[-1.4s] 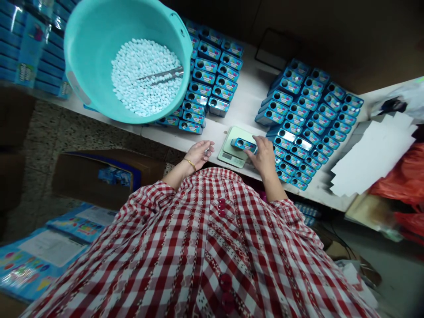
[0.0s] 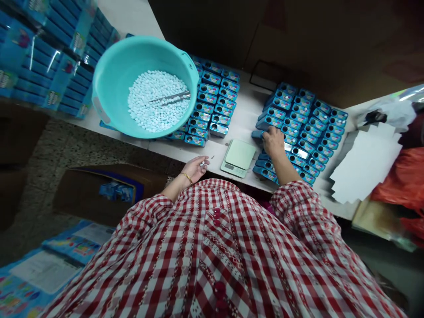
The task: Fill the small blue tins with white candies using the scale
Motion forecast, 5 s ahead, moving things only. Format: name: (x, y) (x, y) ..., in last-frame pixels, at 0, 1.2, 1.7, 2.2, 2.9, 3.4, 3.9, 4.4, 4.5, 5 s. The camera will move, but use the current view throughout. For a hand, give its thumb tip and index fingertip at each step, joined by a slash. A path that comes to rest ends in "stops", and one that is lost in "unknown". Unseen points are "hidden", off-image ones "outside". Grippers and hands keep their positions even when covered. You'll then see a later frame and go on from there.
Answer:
small blue tin: (260, 134) (241, 154) (241, 154) (241, 154) (241, 154) (242, 155) (218, 138) stops
small blue tin: (272, 121) (272, 121) (272, 121) (272, 121) (272, 121) (272, 121) (272, 121) (265, 123) (260, 132) (243, 154)
handful of white candies: (203, 164) hidden hidden hidden (218, 166) (206, 167) (196, 172) (204, 172) (204, 173) hidden
left hand: (206, 158)/(207, 158) (218, 184)/(218, 174) (226, 173)/(229, 166) (220, 166)/(222, 162) (216, 158)/(224, 159) (208, 162)/(210, 159) (196, 167)/(198, 163) (205, 166)/(206, 164) (205, 168)/(207, 165) (209, 171)/(211, 162)
right hand: (265, 138)/(262, 136) (214, 183)/(211, 184) (227, 172)/(221, 171) (250, 152)/(245, 150) (238, 161)/(234, 156) (245, 163)/(247, 150) (228, 140)/(227, 134) (269, 128)/(265, 127) (264, 135)/(260, 134) (252, 155)/(250, 150)

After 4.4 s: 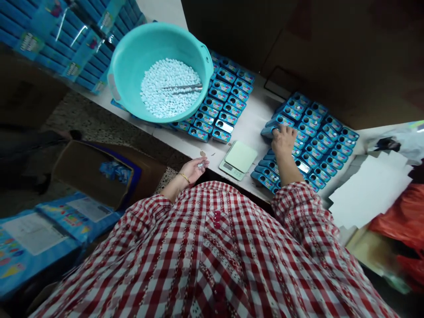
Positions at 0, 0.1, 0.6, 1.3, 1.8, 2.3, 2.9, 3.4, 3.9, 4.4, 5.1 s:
small blue tin: (272, 130) (265, 138) (243, 156) stops
handful of white candies: hidden hidden hidden hidden hidden hidden (175, 95) (175, 106) (202, 171) (220, 162) (203, 165)
left hand: (203, 161)/(205, 159) (203, 162)/(205, 160) (206, 166)/(210, 158) (210, 158)/(214, 157) (241, 154)/(244, 154) (192, 104)/(189, 98) (181, 86)/(178, 88) (168, 92)/(173, 97) (207, 161)/(216, 160) (221, 154)/(228, 152) (205, 157)/(210, 155)
right hand: (274, 135)/(270, 134) (267, 141)/(264, 140) (252, 158)/(251, 153) (261, 165)/(257, 162) (258, 172)/(255, 170) (260, 174)/(256, 172) (255, 175)/(252, 173) (249, 171)/(245, 168) (207, 171)/(204, 169) (235, 160)/(232, 157) (262, 158)/(261, 154)

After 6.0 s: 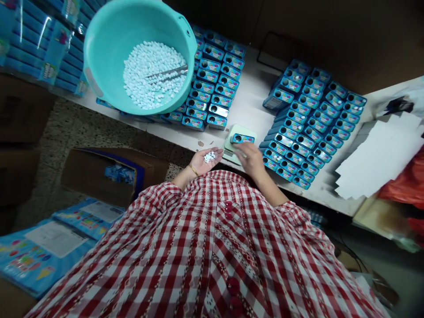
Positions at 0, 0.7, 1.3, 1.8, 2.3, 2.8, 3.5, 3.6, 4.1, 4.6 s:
small blue tin: (242, 140) (242, 140) (242, 140) (242, 140) (213, 130) stops
small blue tin: (282, 95) (282, 95) (282, 95) (282, 95) (282, 95) (277, 97) (242, 135) (239, 137) (244, 138) (244, 138)
handful of white candies: (210, 156) (206, 163) (204, 158) (200, 157) (199, 158) (197, 159) (203, 158) (204, 157) (201, 166) (203, 165)
left hand: (211, 150)/(218, 146) (210, 156)/(217, 152) (206, 152)/(210, 147) (204, 154)/(207, 145) (203, 153)/(204, 146) (200, 154)/(201, 148) (206, 154)/(209, 148) (207, 153)/(211, 148) (204, 155)/(213, 153) (206, 157)/(214, 154)
right hand: (232, 152)/(229, 146) (212, 165)/(210, 164) (259, 139)/(255, 138) (251, 143)/(254, 133) (218, 140)/(218, 131) (281, 100)/(280, 95) (247, 141)/(244, 131) (243, 143)/(240, 134) (206, 166)/(202, 164) (208, 166)/(204, 163)

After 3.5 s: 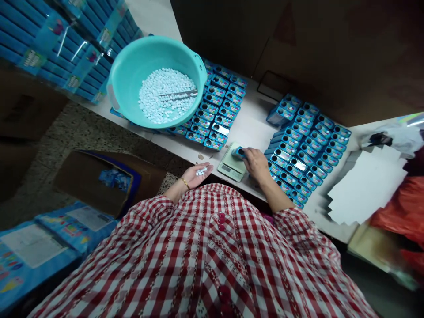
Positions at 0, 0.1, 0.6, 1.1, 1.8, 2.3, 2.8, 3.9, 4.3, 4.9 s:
small blue tin: (240, 153) (238, 154) (241, 156) (241, 156) (241, 156) (241, 156) (245, 146) (253, 93) stops
small blue tin: (282, 114) (282, 114) (282, 114) (282, 114) (282, 114) (282, 114) (282, 114) (255, 138) (241, 158) (241, 158)
handful of white candies: (201, 171) (203, 170) (199, 179) (201, 178) (207, 170) (199, 168) (198, 167) (195, 171) (205, 170) (200, 180)
left hand: (205, 167)/(208, 162) (206, 167)/(210, 162) (203, 168)/(212, 167) (205, 170)/(212, 168) (208, 162)/(215, 160) (200, 162)/(205, 157) (200, 161)/(205, 155) (197, 166)/(201, 161) (204, 162)/(213, 160) (203, 172)/(213, 170)
right hand: (244, 158)/(242, 150) (241, 161)/(239, 152) (204, 179)/(200, 177) (206, 179)/(203, 176) (249, 154)/(245, 152) (253, 156)/(256, 150) (248, 151)/(248, 144) (258, 143)/(254, 143) (221, 170)/(219, 164) (204, 182)/(200, 180)

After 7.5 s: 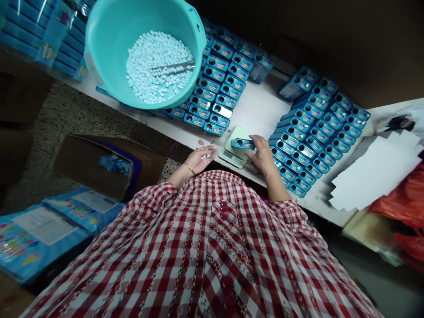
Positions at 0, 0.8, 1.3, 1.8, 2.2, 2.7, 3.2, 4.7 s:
left hand: (211, 152)/(213, 144) (209, 149)/(210, 148) (236, 145)/(242, 146) (240, 143)/(243, 144) (220, 142)/(223, 140) (211, 153)/(220, 156) (228, 141)/(237, 143) (156, 59)/(162, 63)
right hand: (244, 150)/(248, 136) (245, 150)/(249, 136) (255, 151)/(258, 139) (259, 159)/(260, 150) (255, 159)/(255, 151) (215, 166)/(209, 163) (236, 150)/(232, 149) (261, 159)/(257, 156)

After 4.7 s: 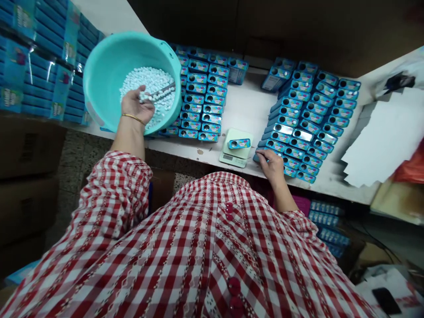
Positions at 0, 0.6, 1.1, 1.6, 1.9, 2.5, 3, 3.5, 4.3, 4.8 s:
small blue tin: (239, 143) (239, 143) (239, 143) (239, 143) (239, 143) (239, 143) (239, 142) (238, 76) stops
small blue tin: (276, 77) (276, 77) (276, 77) (276, 77) (276, 77) (276, 77) (276, 77) (276, 77) (236, 139) (241, 141)
handful of white candies: (143, 97) (197, 141) (205, 169) (207, 165) (207, 165) (198, 163) (195, 160) (185, 166) (197, 161) hidden
left hand: (143, 91)/(148, 93) (190, 130)/(200, 127) (207, 161)/(211, 160) (207, 158)/(211, 156) (207, 157)/(211, 156) (197, 156)/(202, 151) (195, 154)/(198, 149) (184, 161)/(185, 155) (197, 154)/(199, 148) unknown
right hand: (258, 154)/(254, 153) (230, 155)/(226, 151) (211, 173)/(207, 174) (234, 151)/(230, 151) (237, 145)/(232, 144) (255, 141)/(255, 134) (244, 145)/(242, 136) (250, 81)/(250, 70) (245, 139)/(238, 142) (214, 164)/(208, 161)

